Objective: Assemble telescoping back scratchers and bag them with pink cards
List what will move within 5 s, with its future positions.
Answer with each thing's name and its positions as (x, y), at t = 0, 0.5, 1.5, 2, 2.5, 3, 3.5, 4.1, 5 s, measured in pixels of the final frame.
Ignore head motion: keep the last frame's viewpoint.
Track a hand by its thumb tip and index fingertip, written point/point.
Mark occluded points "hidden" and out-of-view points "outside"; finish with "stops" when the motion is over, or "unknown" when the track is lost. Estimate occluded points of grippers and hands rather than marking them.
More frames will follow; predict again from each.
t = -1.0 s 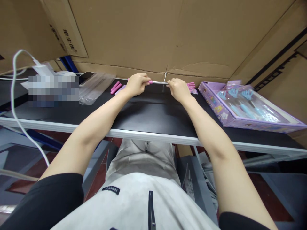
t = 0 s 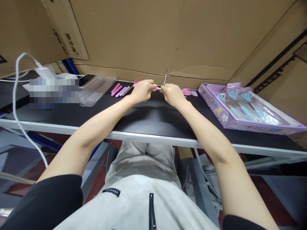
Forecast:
pink telescoping back scratcher: (164, 89) (163, 90) (167, 85) (167, 86) (163, 95) stops
right hand: (161, 91)/(159, 92) (159, 92)/(158, 94) (168, 85)/(167, 88) (168, 87)/(166, 89) (165, 94)/(158, 91) (166, 96)/(161, 87) (174, 98)/(170, 93) stops

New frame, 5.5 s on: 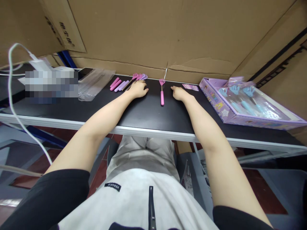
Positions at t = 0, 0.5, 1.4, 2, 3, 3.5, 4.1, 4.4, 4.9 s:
pink telescoping back scratcher: (162, 92) (162, 92) (160, 93) (161, 92) (160, 78) (158, 78) (163, 72) (164, 75) (160, 76)
left hand: (147, 89)/(147, 87) (153, 93)/(157, 94) (158, 93)/(156, 97) (159, 95)/(155, 97) (153, 81)/(151, 83) (154, 82)/(152, 84) (137, 76)/(136, 78) (138, 80)/(135, 81) (153, 79)/(148, 84)

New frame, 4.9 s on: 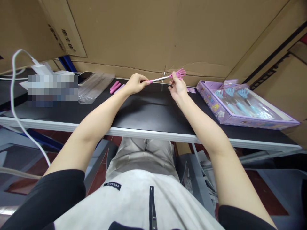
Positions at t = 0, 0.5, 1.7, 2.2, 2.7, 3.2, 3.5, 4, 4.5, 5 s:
pink telescoping back scratcher: (159, 79) (161, 71) (159, 69) (159, 78) (164, 84) (155, 91) (155, 93) (156, 94) (156, 95) (159, 94)
right hand: (171, 67)/(168, 75) (195, 56)/(190, 70) (198, 60)/(193, 70) (181, 61)/(177, 75) (171, 66)/(174, 76) (165, 95)/(165, 90) (163, 97)/(162, 96) (163, 96)/(163, 95) (156, 92)/(153, 90) (151, 98)/(151, 95)

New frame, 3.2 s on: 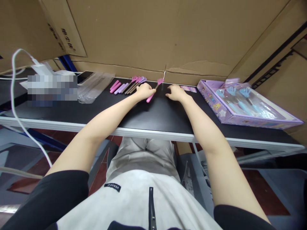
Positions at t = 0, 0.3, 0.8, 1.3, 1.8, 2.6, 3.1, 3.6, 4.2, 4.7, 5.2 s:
pink telescoping back scratcher: (155, 90) (155, 92) (156, 94) (156, 94) (159, 93) (169, 94) stops
clear plastic sleeve bag: hidden hidden hidden hidden hidden hidden hidden (93, 86) (93, 85) (108, 64) (147, 68)
left hand: (155, 91)/(152, 96) (154, 93)/(152, 99) (155, 93)/(152, 98) (148, 90)/(149, 92) (144, 89)/(144, 90) (144, 86)/(144, 87) unknown
right hand: (166, 94)/(166, 90) (163, 96)/(163, 95) (164, 96)/(164, 94) (156, 91)/(153, 89) (151, 98)/(151, 94) (162, 98)/(160, 93) (162, 98)/(160, 93) (162, 98)/(159, 93) (162, 99)/(159, 94) (159, 95)/(156, 89) (152, 86)/(152, 68)

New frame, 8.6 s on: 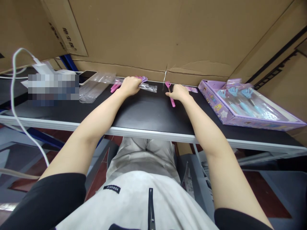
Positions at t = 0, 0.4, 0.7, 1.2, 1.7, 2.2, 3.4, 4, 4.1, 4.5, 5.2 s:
pink telescoping back scratcher: hidden (175, 94) (179, 94) (177, 86) (174, 83) (168, 85) (138, 86) (146, 82) (152, 82) (155, 84) (149, 92)
clear plastic sleeve bag: (130, 84) (130, 84) (130, 84) (128, 83) (125, 84) (126, 84) (135, 86) (145, 82) (152, 82) (156, 85) (150, 92)
left hand: (139, 88)/(141, 88) (136, 87)/(138, 86) (136, 87)/(138, 86) (135, 88)/(137, 86) (133, 87)/(135, 86) (136, 87)/(138, 85) (141, 87)/(144, 86) (153, 86)/(156, 87) (160, 88)/(161, 89) (161, 88)/(166, 86) (153, 93)/(153, 96)

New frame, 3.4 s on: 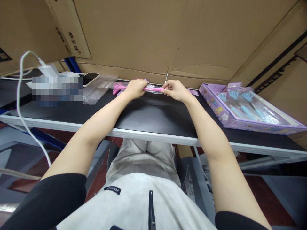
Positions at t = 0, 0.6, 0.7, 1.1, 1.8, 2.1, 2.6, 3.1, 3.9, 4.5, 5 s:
pink telescoping back scratcher: (140, 88) (148, 85) (153, 84) (156, 87) (151, 94) (153, 95) (154, 95) (148, 95) (147, 96) (145, 96) (145, 93)
clear plastic sleeve bag: (137, 88) (147, 84) (153, 84) (157, 88) (151, 94) (153, 95) (153, 95) (147, 94) (146, 95) (146, 95) (146, 92)
small pink card: hidden hidden hidden hidden hidden hidden (195, 93) (195, 93) (192, 92) (194, 81) (178, 78)
left hand: (143, 89)/(145, 88) (154, 89)/(157, 89) (161, 90)/(162, 91) (162, 90)/(167, 88) (154, 95)/(154, 98) (153, 96)/(153, 99) (147, 97)/(156, 99) (146, 95)/(148, 98) (145, 95)/(149, 98) (142, 97)/(150, 99) (154, 89)/(158, 86)
right hand: (153, 94)/(162, 90) (156, 99)/(163, 93) (157, 100)/(164, 94) (164, 95)/(166, 89) (175, 96)/(173, 98) (173, 99)/(171, 99) (173, 100)/(170, 100) (199, 89)/(198, 88) (184, 93)/(190, 89) (194, 82)/(195, 81) (179, 78)/(179, 79)

